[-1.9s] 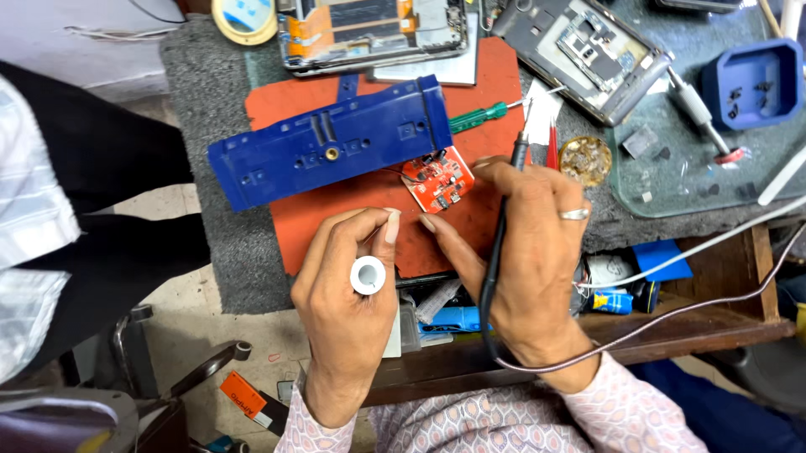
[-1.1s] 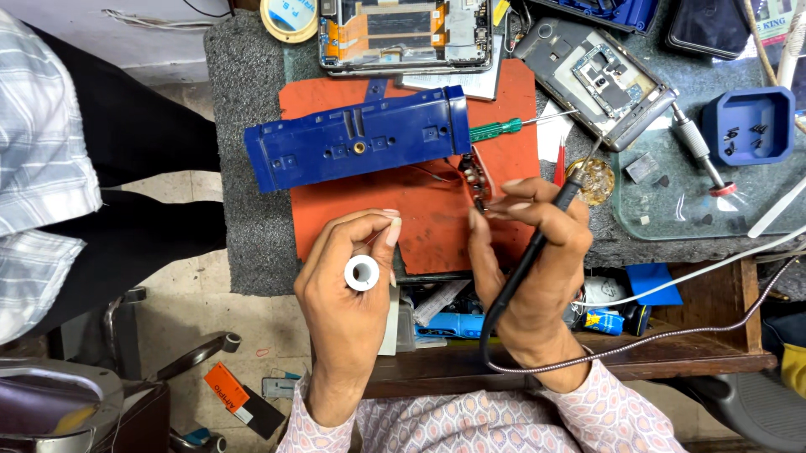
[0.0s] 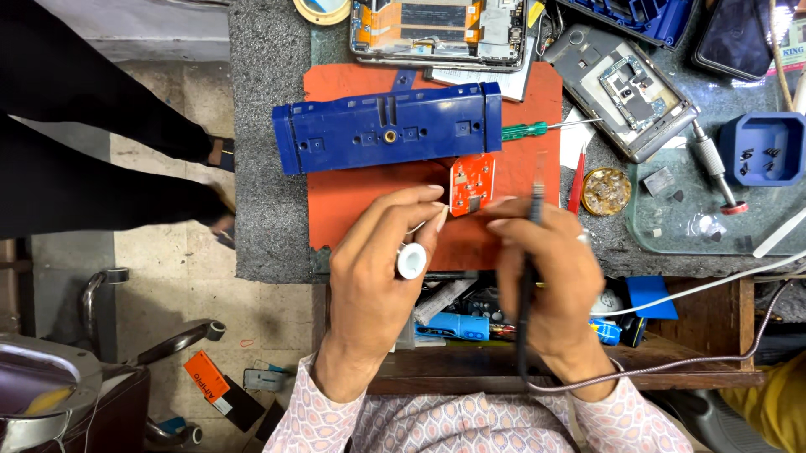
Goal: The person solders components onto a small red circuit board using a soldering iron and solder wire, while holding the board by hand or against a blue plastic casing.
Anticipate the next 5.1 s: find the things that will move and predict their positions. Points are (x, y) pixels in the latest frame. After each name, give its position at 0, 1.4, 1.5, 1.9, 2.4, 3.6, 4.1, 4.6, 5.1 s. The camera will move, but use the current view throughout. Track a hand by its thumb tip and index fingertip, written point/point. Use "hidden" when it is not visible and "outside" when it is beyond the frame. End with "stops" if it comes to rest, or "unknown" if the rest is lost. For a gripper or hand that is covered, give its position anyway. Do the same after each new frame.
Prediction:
black soldering iron: (528, 271) (579, 335) (574, 328) (562, 326) (548, 328) (543, 329) stops
white spool of solder wire: (411, 260) (419, 227) (420, 220) (422, 213) (419, 213) stops
left hand: (439, 220)/(432, 206) (459, 200)/(444, 197) stops
right hand: (507, 238)/(504, 224) (532, 278)/(544, 271) (527, 274)/(539, 267) (511, 268)/(527, 256) (502, 265)/(519, 255) (496, 265)/(514, 256) stops

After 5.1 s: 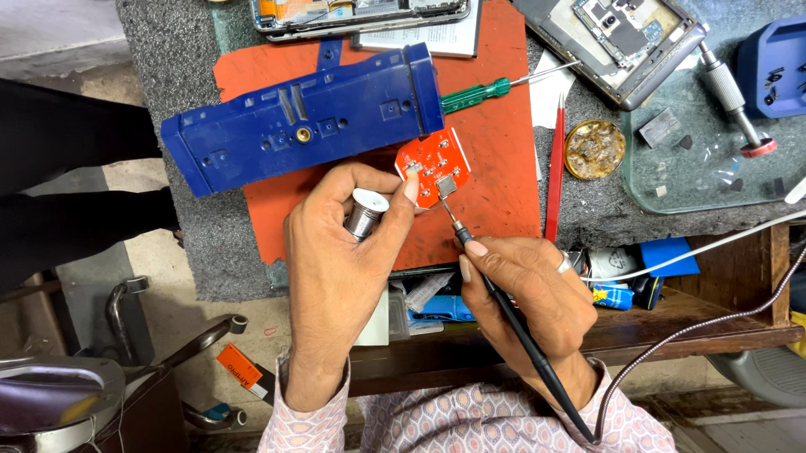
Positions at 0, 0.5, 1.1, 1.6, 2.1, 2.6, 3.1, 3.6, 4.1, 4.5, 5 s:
black soldering iron: (518, 326) (516, 326) (535, 331) (529, 327) (530, 327) (581, 315) (569, 323) (597, 314) (552, 329) (531, 316) (529, 313)
white spool of solder wire: (365, 210) (367, 212) (366, 212) (365, 209) (365, 210) (353, 235) (416, 298) (417, 271) (415, 268) stops
left hand: (411, 186)/(400, 191) (412, 185)/(401, 194) (411, 186)/(399, 193) (411, 184)/(397, 189) (412, 183)/(399, 190) (400, 197)/(385, 212) (467, 279)/(452, 272) (439, 228)/(427, 229) (435, 228)/(423, 228) (435, 221)/(420, 229) (436, 218)/(420, 226)
right hand: (463, 253)/(480, 246) (465, 253)/(480, 245) (482, 258)/(504, 249) (473, 253)/(493, 241) (473, 252)/(492, 239) (540, 260)/(549, 234) (497, 275)/(516, 264) (572, 248)/(563, 208) (500, 262)/(514, 240) (478, 259)/(491, 238) (474, 255)/(484, 233)

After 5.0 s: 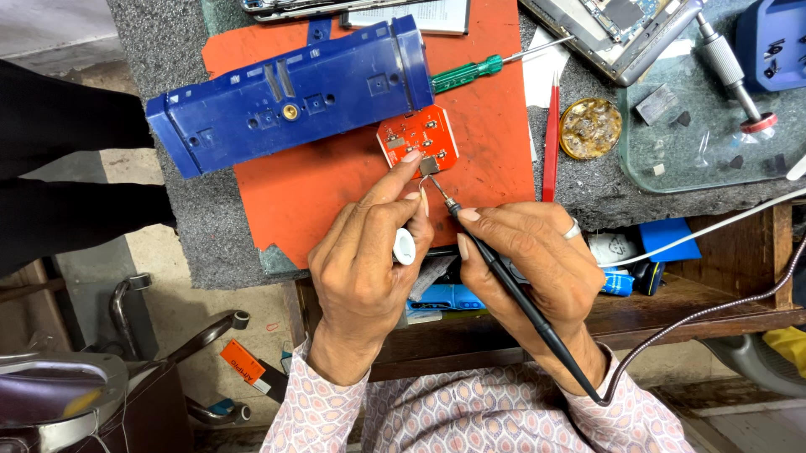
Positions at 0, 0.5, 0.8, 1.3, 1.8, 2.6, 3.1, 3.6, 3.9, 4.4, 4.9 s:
small red circuit board: (418, 142) (418, 141) (418, 141) (418, 140) (418, 141) (417, 142) (419, 137) (427, 134) (431, 130) stops
black soldering iron: (516, 293) (518, 292) (518, 292) (519, 290) (517, 290) (527, 291) (565, 278) (605, 257) (604, 256) (563, 274) (555, 270)
white spool of solder wire: (403, 247) (403, 245) (405, 245) (405, 245) (406, 246) (359, 224) (365, 219) (372, 214) stops
left hand: (423, 200)/(407, 206) (422, 201)/(407, 205) (422, 201)/(409, 203) (422, 201)/(409, 203) (420, 201)/(409, 205) (396, 190)/(387, 124) (409, 186)/(402, 129) (416, 181)/(412, 122) (422, 183)/(416, 115) (423, 180)/(415, 119) (425, 183)/(414, 124)
right hand: (462, 237)/(471, 212) (466, 235)/(474, 210) (465, 232)/(474, 211) (463, 233)/(474, 209) (462, 232)/(473, 209) (473, 235)/(486, 212) (503, 225)/(509, 204) (540, 209)/(550, 197) (535, 205)/(543, 196) (497, 212)/(509, 194) (488, 211)/(501, 193)

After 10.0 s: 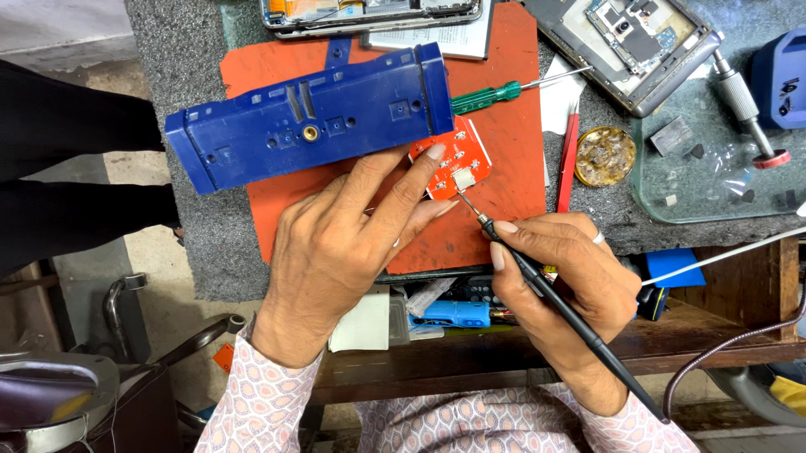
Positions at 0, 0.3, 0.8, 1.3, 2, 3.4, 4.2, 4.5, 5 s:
black soldering iron: (563, 308) (572, 315) (544, 321) (533, 319) (542, 322) (726, 227) (714, 233) (715, 233) (625, 332)
white spool of solder wire: (394, 243) (393, 244) (396, 242) (399, 242) (409, 285) (618, 178) (619, 166) (611, 167) (418, 268)
left hand: (446, 209)/(433, 147) (445, 212)/(435, 148) (445, 211)/(430, 141) (446, 209)/(431, 139) (431, 240)/(423, 222) (641, 158)/(641, 129) (643, 144)/(646, 118) (641, 142)/(639, 121) (447, 211)/(436, 198)
right hand: (499, 245)/(508, 224) (507, 249)/(521, 230) (493, 258)/(516, 240) (485, 257)/(503, 239) (495, 258)/(517, 243) (624, 194)/(724, 136) (616, 197)/(711, 144) (625, 197)/(711, 145) (583, 293)/(580, 239)

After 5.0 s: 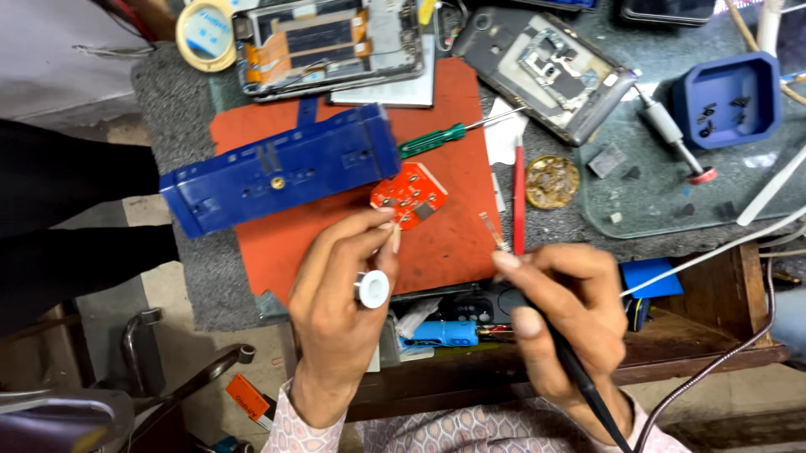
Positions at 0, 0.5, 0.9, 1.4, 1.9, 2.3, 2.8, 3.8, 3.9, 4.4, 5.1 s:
black soldering iron: (557, 340) (504, 339) (489, 338) (486, 332) (486, 332) (490, 334) (488, 335) (487, 332) (486, 331) (489, 331) (493, 334)
white spool of solder wire: (370, 288) (389, 291) (391, 289) (386, 290) (371, 271) (372, 265) stops
left hand: (396, 236)/(383, 226) (400, 251)/(394, 237) (391, 258)/(397, 228) (394, 253)/(393, 232) (389, 232)/(377, 183) stops
right hand: (519, 305)/(516, 256) (465, 287)/(479, 271) (448, 281)/(460, 268) (451, 280)/(459, 265) (455, 278)/(458, 266) (460, 275)/(464, 265) (457, 277)/(463, 268) stops

